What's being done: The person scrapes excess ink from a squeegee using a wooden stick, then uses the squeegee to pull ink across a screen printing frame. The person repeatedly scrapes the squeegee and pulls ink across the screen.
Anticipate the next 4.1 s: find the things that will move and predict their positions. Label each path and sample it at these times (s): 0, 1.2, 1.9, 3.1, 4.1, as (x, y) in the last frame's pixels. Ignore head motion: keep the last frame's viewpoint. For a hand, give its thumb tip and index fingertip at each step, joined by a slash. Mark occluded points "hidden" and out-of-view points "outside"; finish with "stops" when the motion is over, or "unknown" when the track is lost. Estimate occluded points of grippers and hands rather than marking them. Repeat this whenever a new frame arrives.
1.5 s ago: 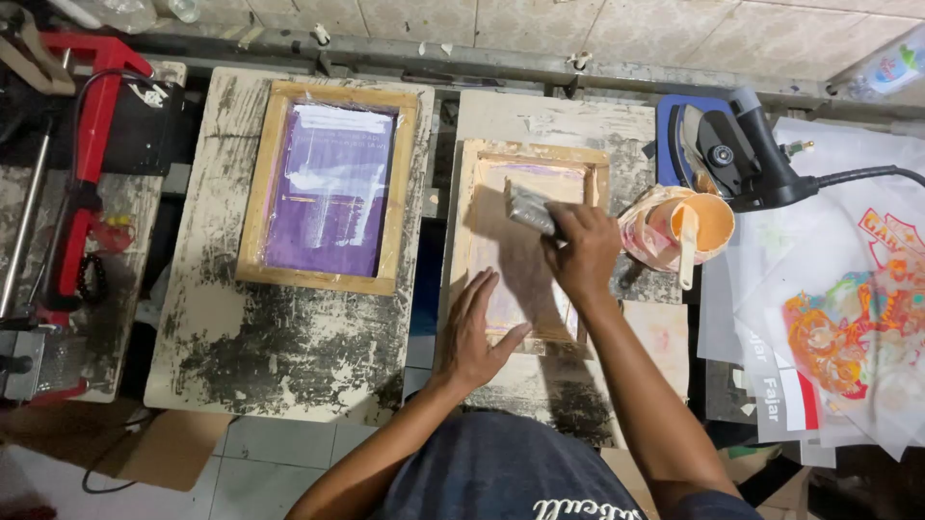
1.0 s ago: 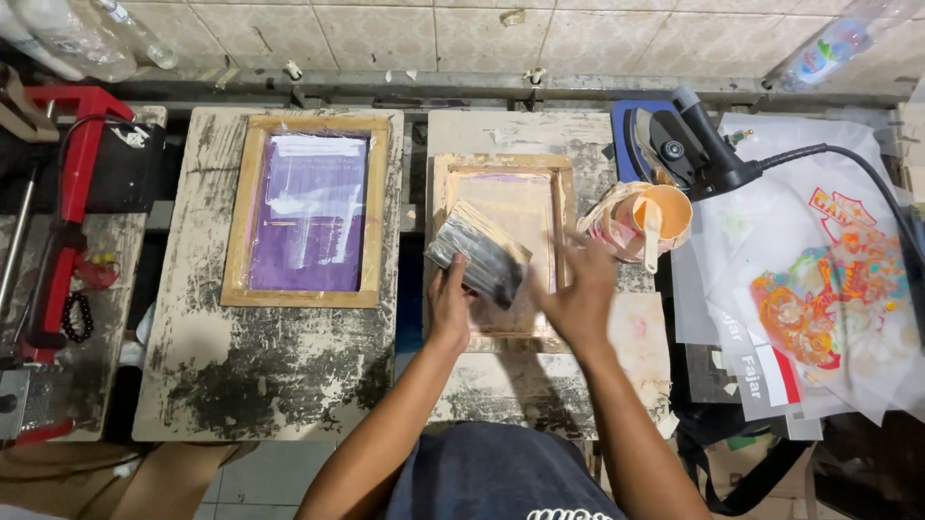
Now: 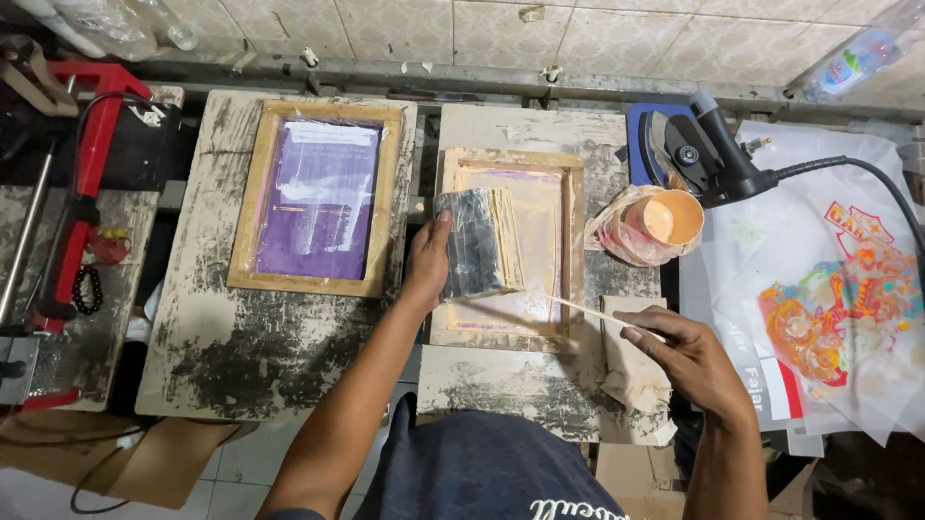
dark ink-stained squeegee: (478, 243) (481, 245) (477, 244) (483, 260) (476, 273)
flat wooden ink stick: (604, 316) (576, 308) (577, 307) (575, 280) (579, 252)
left hand: (446, 211)/(453, 217) (451, 210)/(462, 220) (448, 210)/(447, 211) (454, 223)/(461, 213) (449, 235)/(466, 230)
right hand: (629, 330)/(614, 317) (620, 324)/(607, 311) (626, 327)/(609, 314) (628, 302)/(614, 285) (630, 272)/(616, 258)

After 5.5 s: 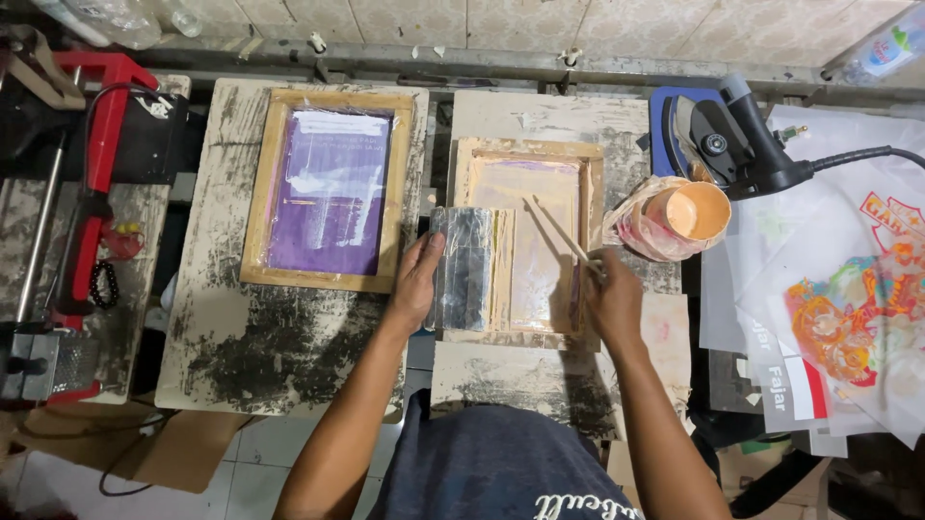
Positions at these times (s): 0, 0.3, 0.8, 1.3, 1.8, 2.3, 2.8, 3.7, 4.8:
dark ink-stained squeegee: (471, 269) (464, 268) (467, 265) (486, 252) (499, 275) stops
flat wooden ink stick: (565, 235) (533, 235) (542, 235) (595, 260) (621, 252) (617, 246) (612, 247) (610, 252) (598, 280)
left hand: (435, 239)/(451, 230) (432, 239)/(443, 233) (434, 237)/(447, 231) (483, 268)/(465, 244) (503, 285)/(481, 282) (513, 308)/(488, 296) (509, 303)/(486, 291) (507, 304)/(489, 290) (495, 274)/(491, 275)
right hand: (582, 278)/(585, 261) (553, 279)/(549, 256) (557, 291)/(552, 269) (618, 310)/(624, 269) (660, 289)/(655, 285) (647, 271)/(643, 265) (643, 271)/(638, 270) (637, 277)/(632, 266) (645, 312)/(629, 307)

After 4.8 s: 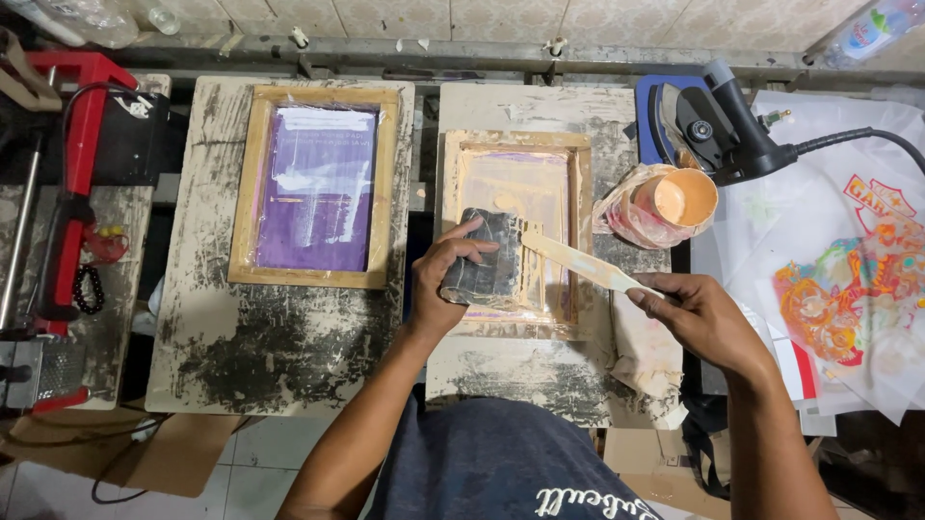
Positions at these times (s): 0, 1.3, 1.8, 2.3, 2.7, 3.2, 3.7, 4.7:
dark ink-stained squeegee: (491, 260) (488, 258) (481, 246) (490, 254) (488, 252) (488, 250) (485, 250) (478, 240)
flat wooden ink stick: (587, 266) (589, 291) (599, 306) (611, 233) (603, 235) (598, 256) (593, 277) (602, 314)
left hand: (483, 262)/(479, 263) (484, 263)/(477, 261) (488, 262)/(471, 248) (478, 259)/(474, 265) (476, 257)/(474, 262) (480, 254)/(475, 260) (476, 248)/(472, 255) (474, 244)/(460, 241)
right hand: (634, 296)/(618, 292) (634, 318)/(613, 303) (654, 331)/(632, 322) (660, 262)/(646, 250) (656, 263)/(643, 253) (656, 286)/(638, 272) (652, 310)/(632, 291) (660, 342)/(637, 326)

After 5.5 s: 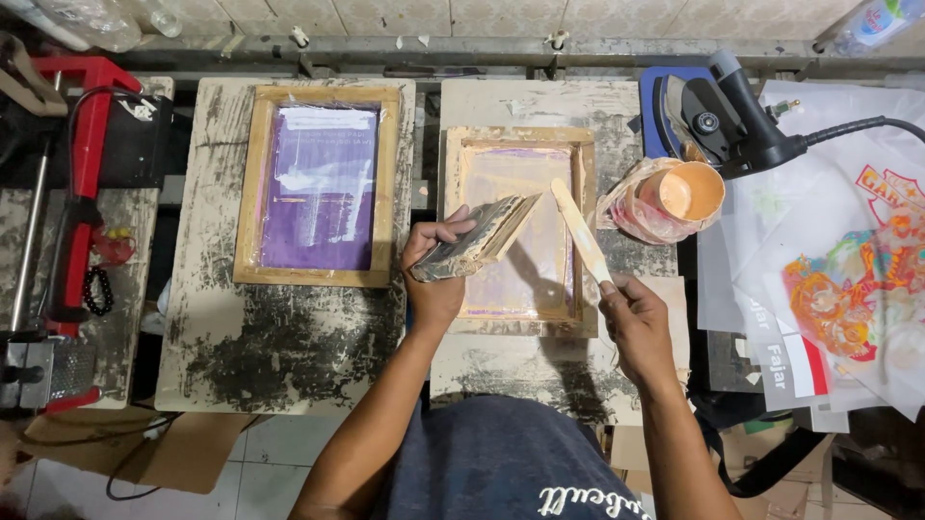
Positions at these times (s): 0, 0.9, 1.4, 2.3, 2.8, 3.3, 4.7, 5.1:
dark ink-stained squeegee: (476, 238) (470, 236) (467, 235) (469, 231) (458, 233) (452, 235) (444, 228) (447, 226)
flat wooden ink stick: (582, 237) (563, 244) (551, 257) (544, 279) (569, 239) (537, 229) (502, 237) (505, 244)
left hand: (485, 239)/(450, 246) (483, 234)/(450, 244) (479, 234)/(448, 241) (476, 232)/(449, 241) (467, 233)/(436, 240) (463, 234)/(433, 241) (453, 229)/(422, 237) (457, 228)/(426, 233)
right hand: (606, 284)/(596, 280) (590, 291)/(579, 279) (577, 303)/(567, 288) (576, 325)/(564, 308) (588, 297)/(584, 269) (549, 289)/(550, 257) (519, 283)/(511, 245) (530, 298)/(513, 263)

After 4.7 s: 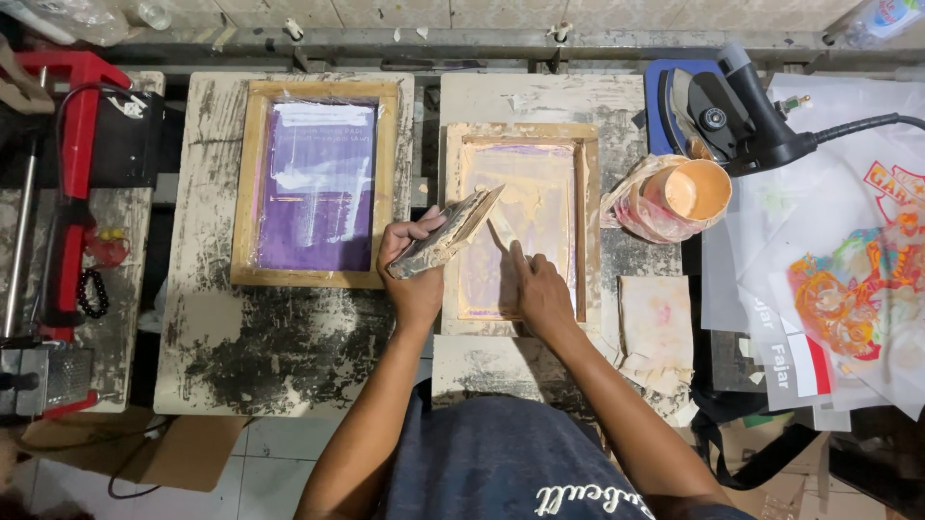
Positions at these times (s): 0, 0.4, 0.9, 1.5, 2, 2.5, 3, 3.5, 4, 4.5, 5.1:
dark ink-stained squeegee: (447, 233) (450, 230) (450, 235) (450, 238) (482, 260) (479, 253) (492, 259) (483, 249) (484, 243) (488, 262) (472, 259)
flat wooden ink stick: (504, 238) (508, 244) (531, 272) (578, 269) (590, 237) (581, 278) (583, 257) (559, 258) (599, 293) (609, 305) (615, 262)
left hand: (457, 233)/(424, 242) (460, 232)/(429, 238) (461, 236)/(429, 241) (459, 239)/(428, 247) (487, 259)/(456, 266) (484, 253)/(457, 260) (497, 255)/(471, 265) (493, 249)/(465, 257) (476, 248)/(460, 248) (478, 262)/(469, 261) (440, 246)/(446, 267)
right hand: (523, 285)/(514, 246) (533, 299)/(516, 263) (579, 329)/(554, 296) (618, 312)/(597, 293) (621, 291)/(609, 271) (624, 331)/(612, 303) (622, 315)/(608, 282) (595, 334)/(587, 298) (636, 358)/(630, 323) (668, 345)/(651, 319) (660, 305)/(650, 286)

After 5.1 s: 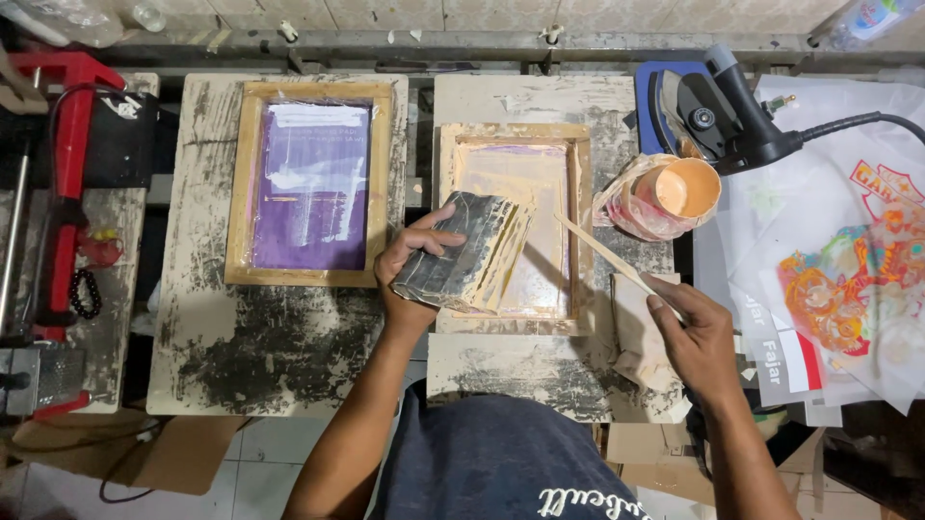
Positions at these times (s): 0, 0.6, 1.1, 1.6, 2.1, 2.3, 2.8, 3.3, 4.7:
dark ink-stained squeegee: (465, 253) (450, 242) (453, 236) (454, 233) (461, 235) (455, 236) (449, 233) (445, 232) (564, 204)
flat wooden ink stick: (607, 257) (554, 257) (529, 253) (590, 254) (578, 256) (565, 264) (557, 265) (549, 288) (685, 215)
left hand: (434, 240)/(439, 262) (446, 238)/(422, 251) (462, 237)/(425, 240) (464, 235)/(427, 237) (473, 236)/(435, 240) (471, 236)/(433, 240) (462, 233)/(425, 237) (472, 237)/(434, 230) (479, 252)/(463, 252)
right hand: (652, 299)/(642, 280) (589, 305)/(589, 273) (561, 310)/(543, 280) (622, 305)/(616, 281) (603, 306)/(599, 286) (592, 318)/(587, 297) (585, 312)/(577, 295) (584, 333)/(575, 313) (547, 249)/(574, 234)

